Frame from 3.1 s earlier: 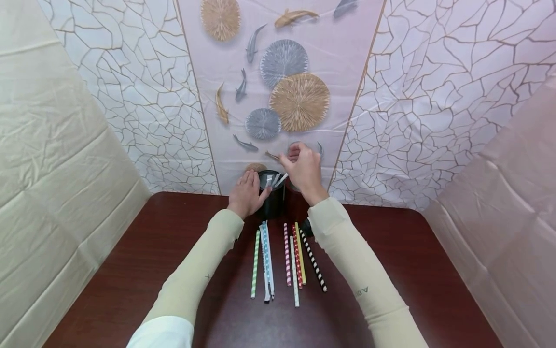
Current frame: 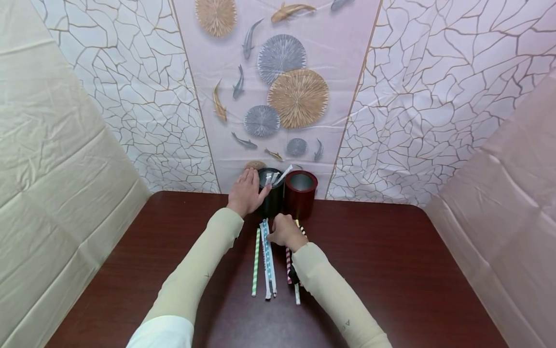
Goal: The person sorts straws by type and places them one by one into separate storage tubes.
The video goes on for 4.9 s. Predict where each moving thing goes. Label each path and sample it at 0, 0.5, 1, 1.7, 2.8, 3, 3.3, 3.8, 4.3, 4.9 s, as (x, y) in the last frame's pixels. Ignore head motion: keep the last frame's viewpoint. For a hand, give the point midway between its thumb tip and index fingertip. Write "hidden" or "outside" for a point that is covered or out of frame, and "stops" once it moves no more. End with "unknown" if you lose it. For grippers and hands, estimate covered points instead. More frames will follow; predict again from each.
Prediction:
white paper-wrapped straw: (271, 258) (273, 257) (278, 255) (279, 254) (292, 240) (294, 235) (293, 222) (293, 189) (291, 140) (283, 128)
right hand: (277, 238) (277, 236) (277, 232) (279, 231) (291, 221) (293, 214) (291, 202) (291, 168) (296, 124) (294, 126)

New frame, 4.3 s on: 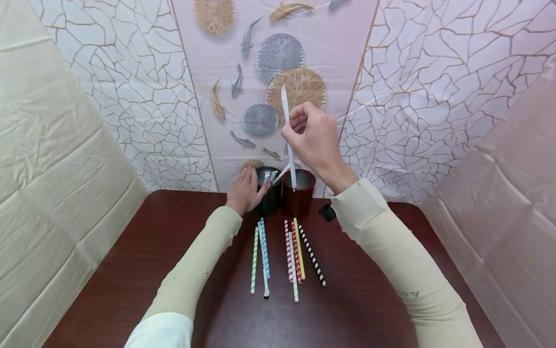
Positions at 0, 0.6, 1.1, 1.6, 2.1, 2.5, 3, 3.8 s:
white paper-wrapped straw: (289, 138) (281, 127) (275, 159) (275, 174) stops
right hand: (295, 123) (292, 124) (287, 147) (292, 147) (286, 148) (279, 175) (276, 227) (268, 241)

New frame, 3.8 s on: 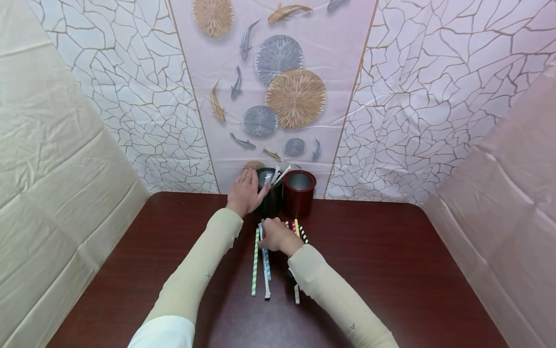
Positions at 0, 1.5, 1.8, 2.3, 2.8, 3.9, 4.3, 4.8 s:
white paper-wrapped straw with crumpled end: (265, 263) (280, 258) (283, 253) (293, 239) (296, 227) (280, 134) (271, 146) (268, 157)
right hand: (269, 243) (277, 240) (280, 237) (289, 225) (290, 208) (284, 126) (278, 133) (273, 145)

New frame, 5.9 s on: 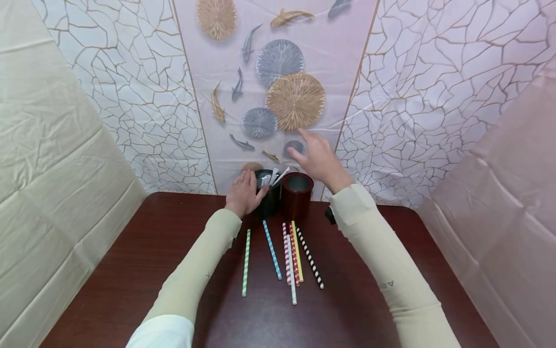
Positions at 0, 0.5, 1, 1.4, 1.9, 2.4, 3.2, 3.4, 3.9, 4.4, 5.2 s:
right hand: (299, 139) (316, 150) (314, 172) (309, 180) unknown

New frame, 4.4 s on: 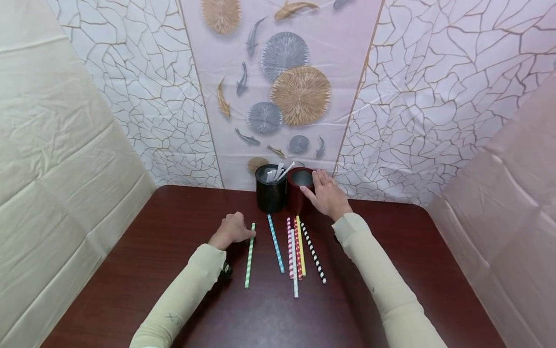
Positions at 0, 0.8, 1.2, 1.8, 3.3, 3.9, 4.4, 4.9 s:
green and white striped straw: (250, 255) (252, 255) (252, 252) (252, 244) (262, 185) (282, 155) (293, 150) (296, 167)
left hand: (256, 233) (261, 229) (261, 225) (262, 217) (271, 155) (288, 128) (297, 130) (299, 151)

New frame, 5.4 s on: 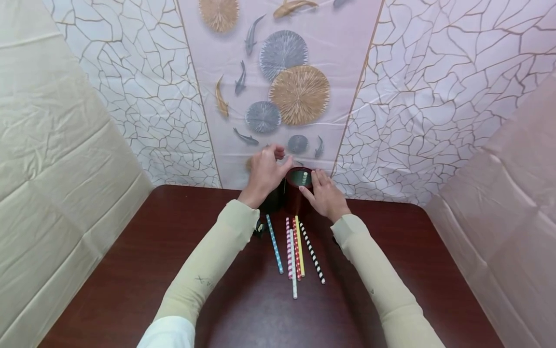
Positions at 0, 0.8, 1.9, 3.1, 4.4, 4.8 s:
blue and white striped straw: (275, 244) (275, 244) (275, 244) (275, 245) (269, 241) (264, 234)
left hand: (294, 155) (266, 178) (268, 216) (276, 217) (267, 213) (261, 204)

